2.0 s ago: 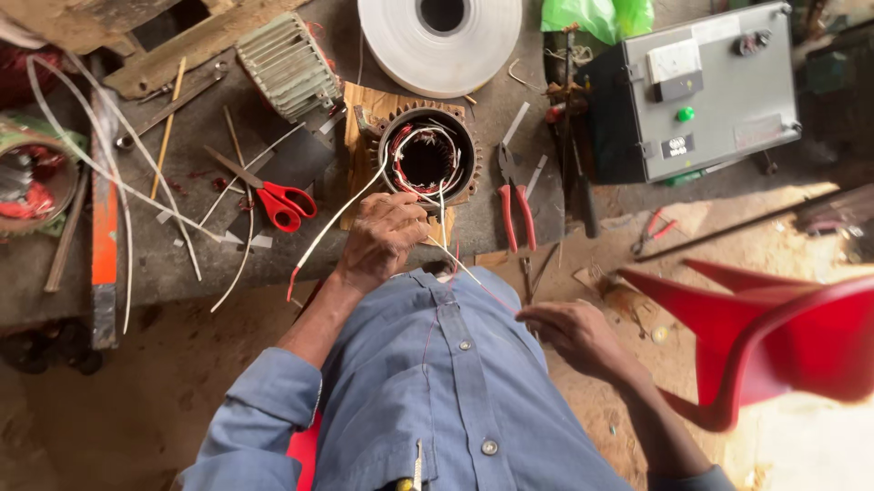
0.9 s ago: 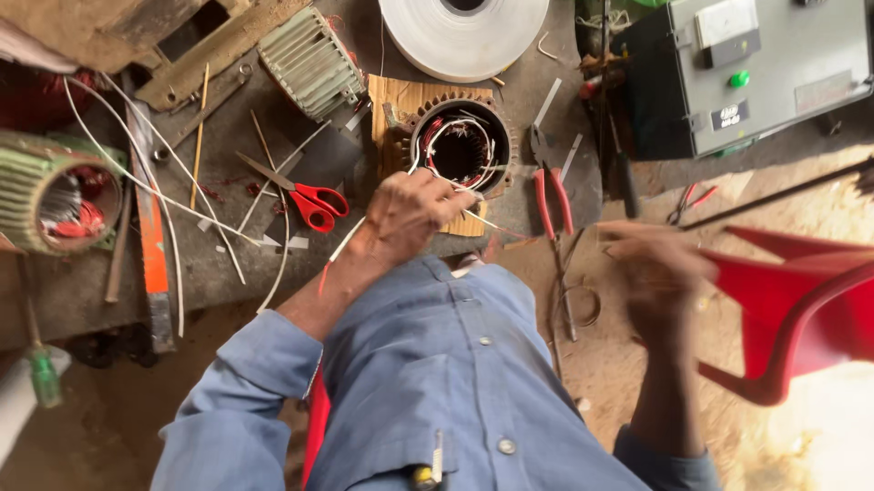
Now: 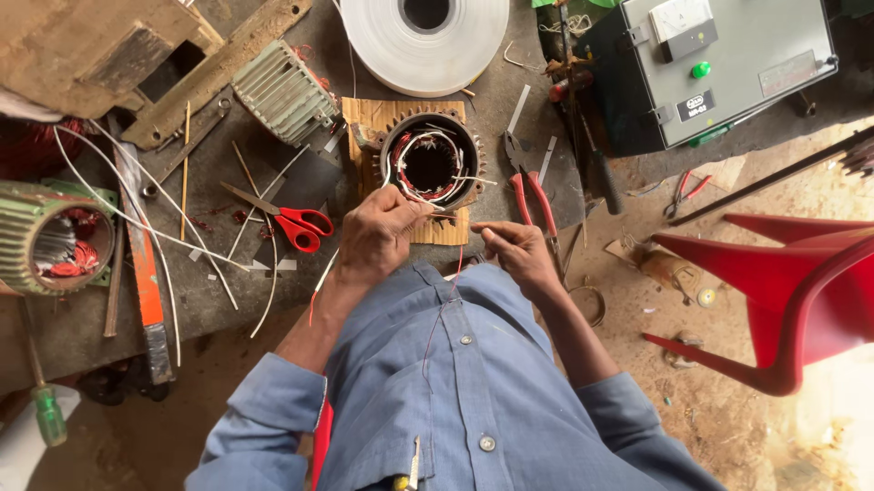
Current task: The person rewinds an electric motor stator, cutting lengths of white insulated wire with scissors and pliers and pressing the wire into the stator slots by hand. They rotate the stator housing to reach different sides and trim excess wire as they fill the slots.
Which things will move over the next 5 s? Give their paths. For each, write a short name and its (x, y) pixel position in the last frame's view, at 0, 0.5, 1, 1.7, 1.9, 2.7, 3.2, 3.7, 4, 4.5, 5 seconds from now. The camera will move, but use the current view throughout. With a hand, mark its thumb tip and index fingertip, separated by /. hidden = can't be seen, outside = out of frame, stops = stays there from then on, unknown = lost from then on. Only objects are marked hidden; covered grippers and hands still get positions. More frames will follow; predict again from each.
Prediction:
long white insulated wire with red tip: (329, 266) hidden hidden (387, 184) (394, 194) (340, 251) stops
left hand: (421, 219)/(429, 209) (399, 188)/(414, 184) (401, 191)/(405, 189) (388, 197)/(400, 185) (391, 197)/(404, 186) (414, 198)/(423, 196) (416, 227)/(420, 210) (430, 218)/(437, 200) (428, 206)/(435, 202) (414, 196)/(432, 199) (420, 204)/(418, 190)
right hand: (483, 231)/(472, 226) (477, 215)/(468, 215) (497, 253)/(486, 250) (496, 251)/(487, 247) (497, 251)/(488, 247) (444, 223)/(450, 214) (490, 269)/(496, 268) (525, 292)/(531, 291) (522, 293)/(527, 291) (537, 289)/(544, 291) (552, 270)/(556, 274)

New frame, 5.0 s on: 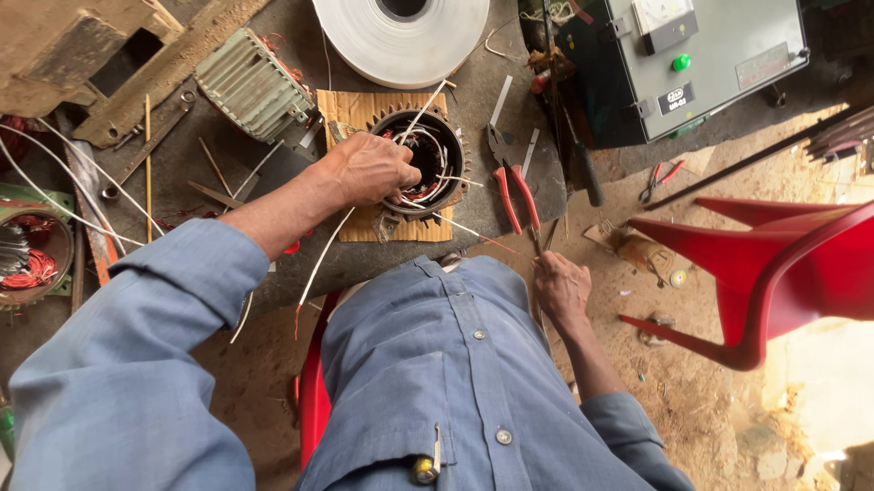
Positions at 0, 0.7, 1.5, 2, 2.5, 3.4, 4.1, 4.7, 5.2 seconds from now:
left hand: (400, 199)/(398, 185) (408, 166)/(419, 134) (402, 182)/(404, 174) (419, 216)/(404, 213) (413, 235)/(414, 231) (362, 169)/(356, 172) (406, 182)/(407, 183) (411, 203)/(402, 180) (385, 184)/(404, 188)
right hand: (534, 261)/(538, 265) (539, 134)/(527, 105) (478, 239)/(486, 207) (478, 246)/(473, 232) (458, 248)/(458, 241) (438, 245)/(439, 219) (446, 219)/(455, 203) (453, 232)/(449, 226) (492, 279)/(487, 272)

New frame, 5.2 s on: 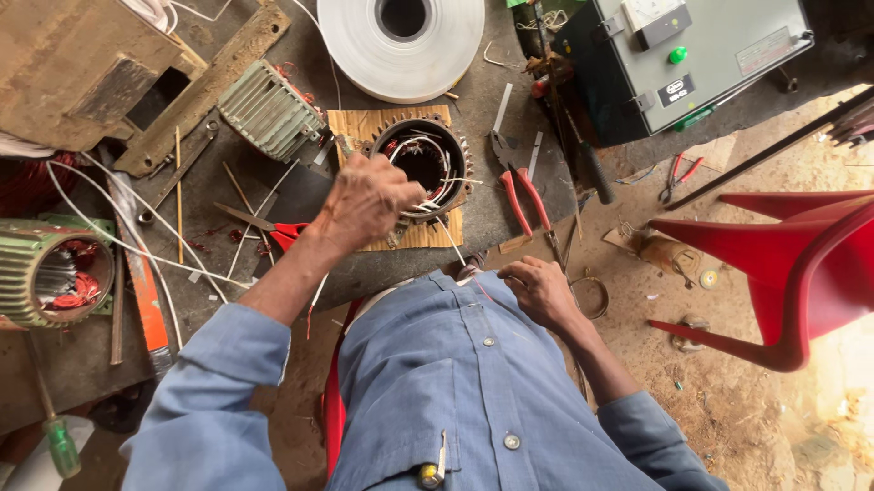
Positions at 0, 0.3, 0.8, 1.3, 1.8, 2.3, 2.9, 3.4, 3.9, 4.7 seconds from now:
left hand: (398, 193)/(415, 195) (409, 196)/(423, 200) (393, 197)/(411, 198) (388, 212)/(409, 198) (461, 196)/(472, 175) (419, 181)/(427, 184) (409, 182)/(415, 183) (428, 191)/(425, 189) (429, 197)/(440, 198) (427, 184)/(415, 181)
right hand: (508, 281)/(503, 275) (523, 289)/(518, 288) (536, 286)/(530, 284) (545, 270)/(538, 267) (481, 198)/(479, 182) (478, 202)/(477, 200) (446, 248)/(444, 235) (447, 248)/(446, 235) (451, 222)/(448, 222) (464, 246)/(468, 245)

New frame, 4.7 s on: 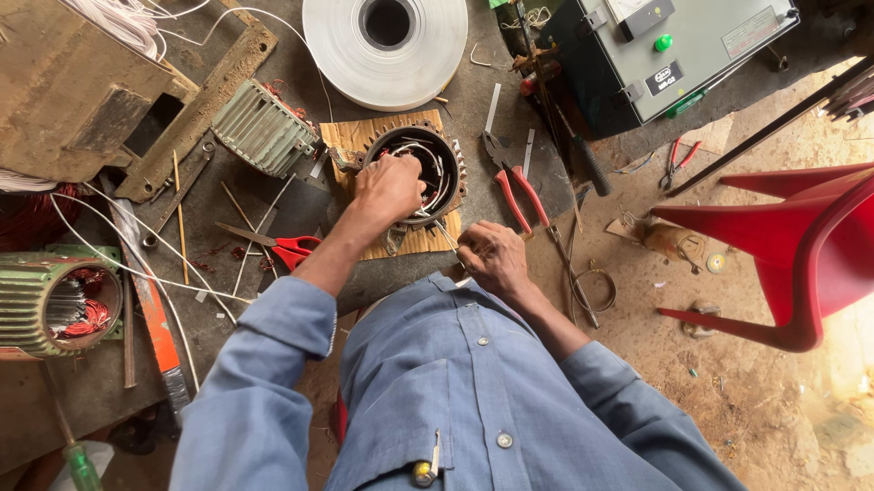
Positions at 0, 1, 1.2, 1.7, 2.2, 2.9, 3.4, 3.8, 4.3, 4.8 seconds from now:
long white insulated wire with red tip: (326, 292) (326, 292) (326, 292) (327, 245) (378, 244) (367, 234) (380, 222) (338, 161) (368, 146) (366, 145)
left hand: (420, 188)/(409, 186) (434, 200)/(432, 187) (352, 200)/(358, 190) (388, 290)/(387, 265) (436, 287)/(439, 250) (423, 271)/(438, 262) (416, 270)/(430, 265) (357, 216)/(381, 204) (387, 204)/(398, 204) (381, 205)/(403, 201)
right hand: (461, 248)/(465, 246) (539, 238)/(535, 241) (564, 231)/(562, 232) (395, 316)/(405, 296) (452, 283)/(449, 288) (466, 277)/(458, 273) (487, 270)/(480, 266) (513, 244)/(503, 224) (454, 251)/(454, 238) (434, 226)/(453, 229)

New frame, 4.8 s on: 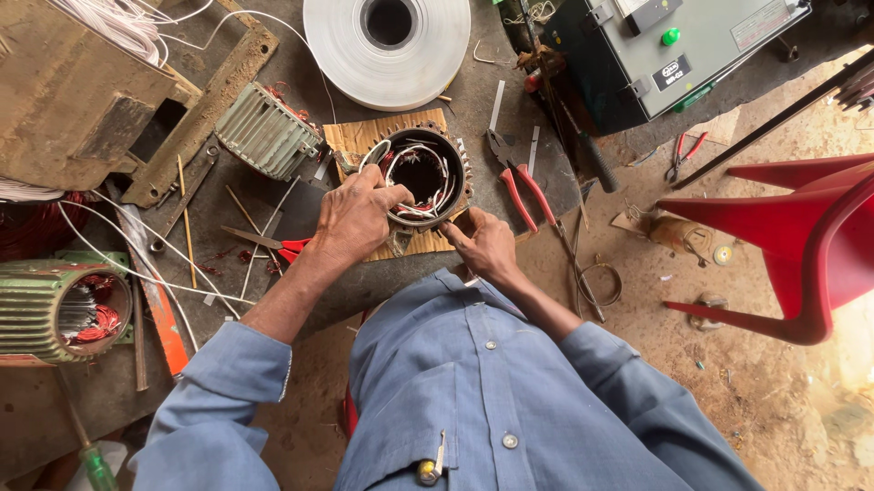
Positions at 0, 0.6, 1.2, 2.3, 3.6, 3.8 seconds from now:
long white insulated wire with red tip: (374, 151) (372, 144) (383, 142) (392, 144) stops
left hand: (387, 206)/(408, 201) (386, 198)/(409, 200) (395, 200)/(418, 204) (418, 197)/(420, 195) stops

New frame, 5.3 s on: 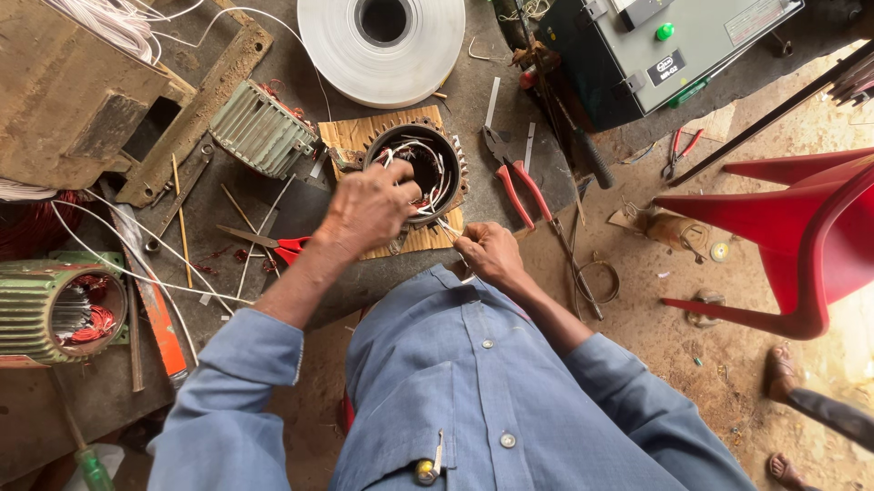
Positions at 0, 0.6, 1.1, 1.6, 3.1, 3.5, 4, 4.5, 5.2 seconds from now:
dark round motor stator with windings: (414, 170) (413, 172) (414, 171) (415, 173) (395, 174) stops
large red-handled pliers: (513, 177) (513, 177) (513, 177) (513, 177) (513, 177) (505, 168) (528, 229) (497, 228) (494, 232)
long white insulated wire with red tip: (389, 157) (453, 237) (462, 231) (467, 232) (447, 236) (446, 239) (439, 231) (435, 217) (438, 219)
left hand: (414, 206)/(409, 198) (376, 169)/(382, 170) (371, 196)/(372, 196) (394, 199)/(386, 187) (463, 256)/(456, 244) (462, 272)/(455, 261) (459, 268)/(460, 264) (457, 265)/(457, 257) (466, 260)/(471, 256)
right hand: (458, 241)/(463, 256) (469, 252)/(475, 259) (493, 250)/(502, 258) (530, 253)/(532, 259) (518, 211)/(531, 180) (504, 199)/(502, 146) (556, 247)/(519, 233) (531, 239)/(500, 233) (528, 240)/(490, 230)

